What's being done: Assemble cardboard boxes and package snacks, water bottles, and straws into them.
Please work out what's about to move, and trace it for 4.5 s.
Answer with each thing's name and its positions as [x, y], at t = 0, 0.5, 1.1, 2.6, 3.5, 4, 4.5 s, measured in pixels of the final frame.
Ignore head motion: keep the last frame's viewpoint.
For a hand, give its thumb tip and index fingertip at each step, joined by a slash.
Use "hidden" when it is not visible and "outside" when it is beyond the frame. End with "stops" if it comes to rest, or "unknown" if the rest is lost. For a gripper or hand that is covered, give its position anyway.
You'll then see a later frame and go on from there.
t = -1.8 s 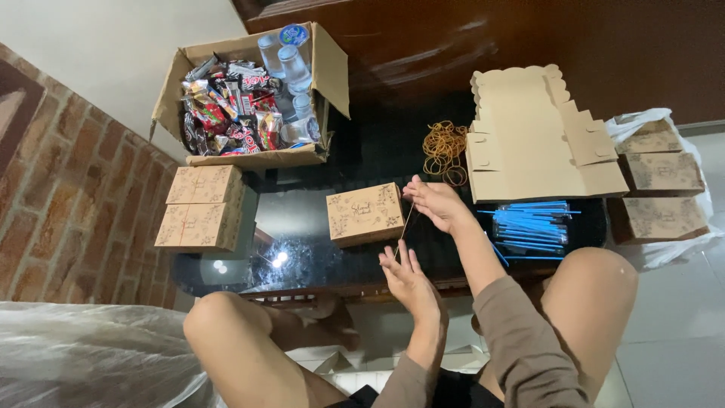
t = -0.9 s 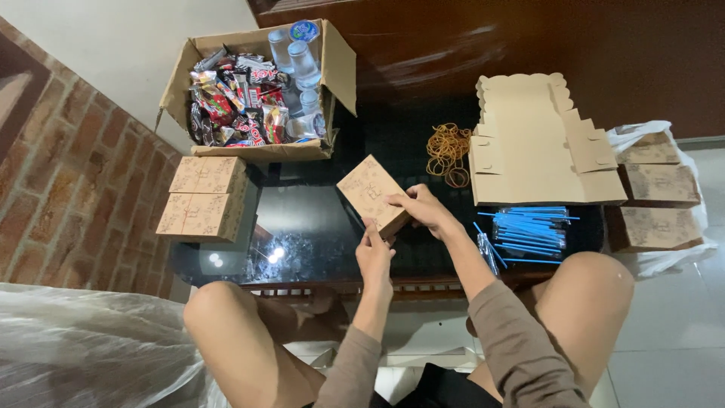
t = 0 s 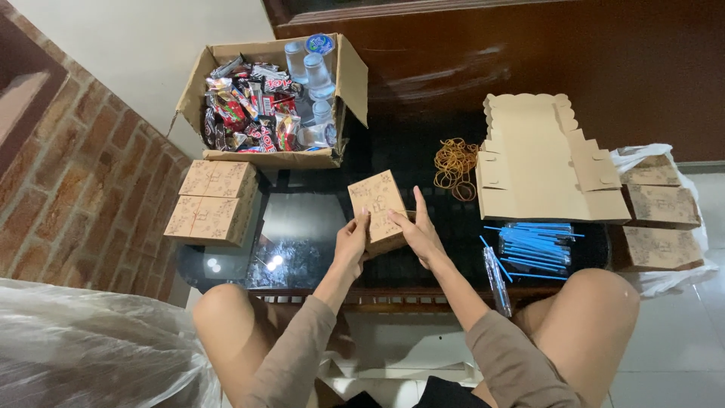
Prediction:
floral printed kraft snack box: [379, 210] [383, 215] [383, 215] [389, 216] [383, 214] [376, 218] [298, 230]
rubber band: [379, 213] [384, 214] [384, 211] [390, 214] [389, 209] [389, 210] [315, 229]
left hand: [371, 206]/[369, 217] [366, 208]/[364, 217] [364, 214]/[364, 223] [371, 218]/[357, 206] [366, 228]/[355, 216] [363, 230]/[355, 218] [296, 230]/[296, 216]
right hand: [386, 211]/[414, 189] [404, 201]/[412, 196] [398, 201]/[401, 204] [386, 242]/[423, 229] [418, 218]/[424, 194] [419, 219]/[424, 198] [351, 231]/[356, 206]

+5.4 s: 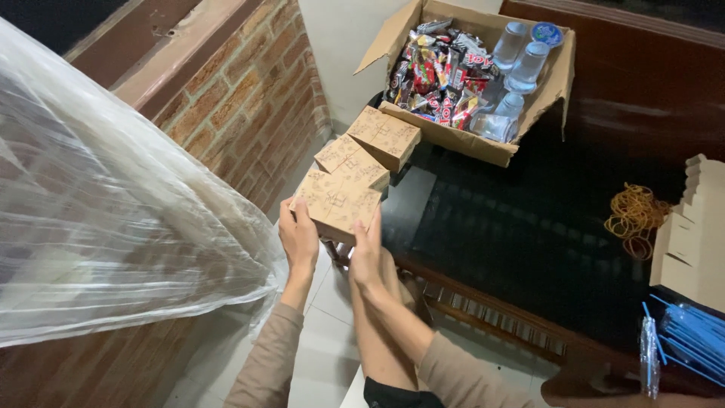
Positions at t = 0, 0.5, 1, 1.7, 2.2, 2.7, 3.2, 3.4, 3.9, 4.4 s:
floral printed kraft snack box: [336, 204] [356, 198] [333, 198] [345, 199] [349, 201] [341, 202] stops
rubber band: [336, 201] [357, 194] [335, 195] [350, 195] [356, 199] [380, 205] [408, 212] stops
scalloped cardboard box blank: [697, 232] [697, 232] [697, 232] [697, 232] [697, 232] [697, 232] [714, 249] [697, 234] [703, 235] [723, 234]
left hand: [298, 200]/[303, 199] [323, 191]/[328, 193] [304, 199]/[306, 200] [329, 193]/[333, 163] [319, 184]/[319, 165] [508, 208]/[523, 203] [666, 296]/[694, 282] [647, 267]/[667, 262] [655, 265]/[669, 266] outside/[712, 218]
right hand: [352, 221]/[374, 200] [364, 209]/[395, 192] [343, 212]/[375, 194] [356, 208]/[387, 190] [373, 197]/[396, 186] [591, 262]/[580, 244] [676, 320]/[703, 287] [673, 296]/[694, 269] [708, 295]/[711, 277] [705, 273]/[692, 252]

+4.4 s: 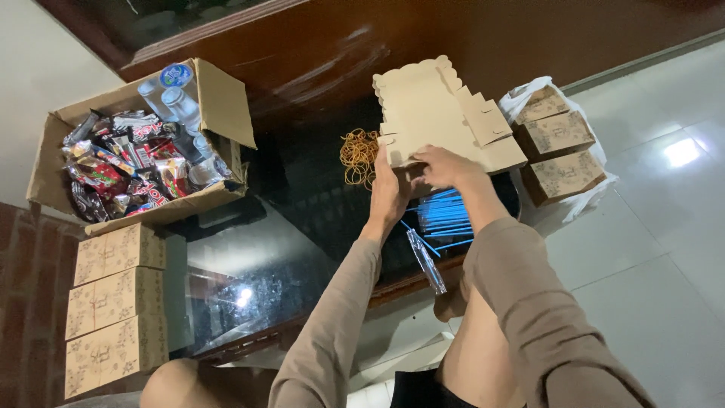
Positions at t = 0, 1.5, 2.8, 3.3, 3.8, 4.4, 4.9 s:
left hand: [424, 178]/[382, 139] [418, 187]/[404, 164] [409, 195]/[407, 169] [402, 190]/[406, 165] [401, 186]/[395, 156] [400, 195]/[401, 157] [403, 194]/[402, 159]
right hand: [422, 172]/[413, 159] [439, 148]/[446, 157] [405, 186]/[389, 161] [406, 186]/[394, 163] [399, 178]/[393, 163] [401, 162]/[410, 155] [411, 144]/[427, 118]

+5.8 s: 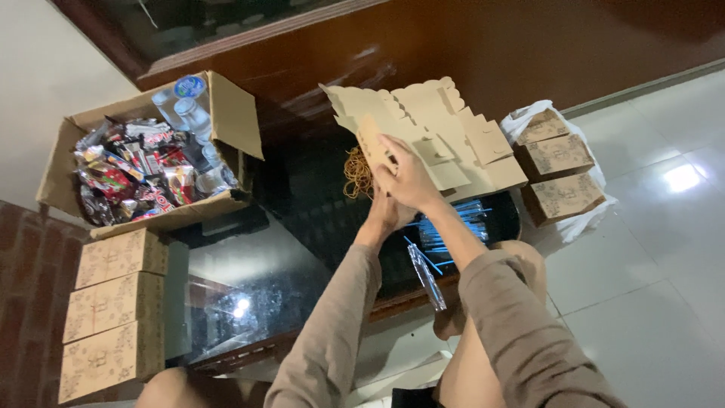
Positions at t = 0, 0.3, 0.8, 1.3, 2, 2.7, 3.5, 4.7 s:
scalloped cardboard box blank: [397, 142] [399, 146] [332, 221] [304, 234] [305, 235] [305, 237] [306, 238] [302, 230]
left hand: [425, 196]/[426, 157] [354, 180]/[362, 162] [296, 219]/[294, 224] [237, 265]/[237, 255] [303, 275]/[288, 250] [310, 276]/[273, 243] [312, 277]/[305, 251] [280, 278]/[276, 248]
right hand: [378, 168]/[379, 136] [382, 165]/[379, 136] [289, 302]/[292, 254] [317, 292]/[298, 270] [322, 268]/[335, 228] [323, 272]/[332, 231] [316, 315]/[317, 265] [329, 262]/[325, 249]

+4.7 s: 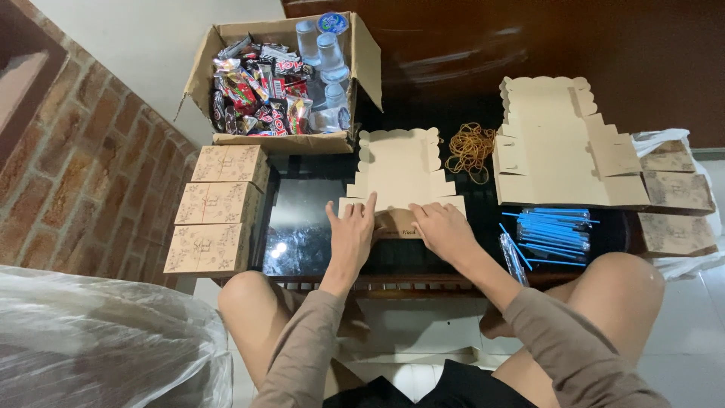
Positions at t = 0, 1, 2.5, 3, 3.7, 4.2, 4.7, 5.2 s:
scalloped cardboard box blank: [400, 187] [400, 188] [403, 187] [400, 190] [400, 188] [407, 187] [402, 191] [378, 210]
left hand: [367, 225]/[373, 196] [396, 241]/[394, 213] [388, 232]/[373, 205] [356, 230]/[363, 226] [352, 214]/[329, 199] [393, 230]/[390, 207] [394, 229]/[392, 207] [409, 241]/[409, 217]
right hand: [416, 225]/[414, 211] [400, 242]/[419, 206] [406, 238]/[413, 203] [432, 224]/[419, 221] [440, 196]/[456, 167] [393, 232]/[396, 207] [430, 211]/[445, 187] [411, 231]/[409, 204]

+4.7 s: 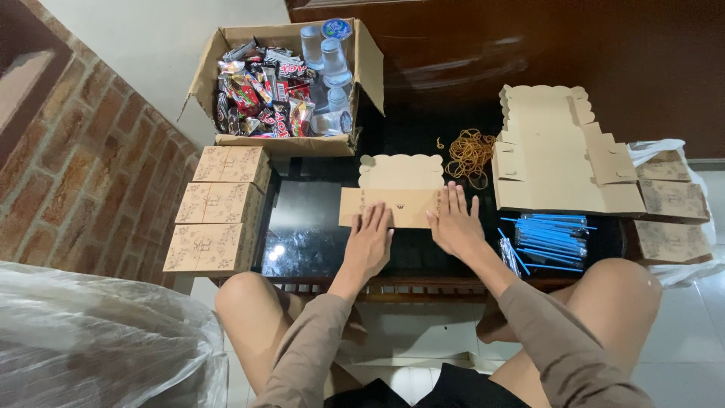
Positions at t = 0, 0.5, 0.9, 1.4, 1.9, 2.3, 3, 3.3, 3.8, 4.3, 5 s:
scalloped cardboard box blank: [401, 194] [377, 213] [392, 201] [398, 206] [394, 176] [399, 203] [403, 211] [397, 215] [396, 218] stops
left hand: [392, 232]/[391, 210] [407, 244]/[407, 220] [365, 224]/[351, 202] [356, 236]/[349, 196] [349, 219]/[352, 211] [366, 247]/[365, 241] [384, 195]/[381, 177] [374, 185]/[385, 144] [380, 190]/[390, 171] [410, 194]/[415, 172] [376, 221]/[365, 180]
right hand: [429, 214]/[444, 191] [409, 233]/[408, 207] [420, 219]/[427, 197] [427, 237]/[433, 191] [443, 207]/[427, 197] [429, 256]/[431, 232] [405, 187]/[405, 153] [397, 197]/[397, 149] [400, 199]/[396, 168] [413, 196]/[424, 167] [411, 214]/[423, 177]

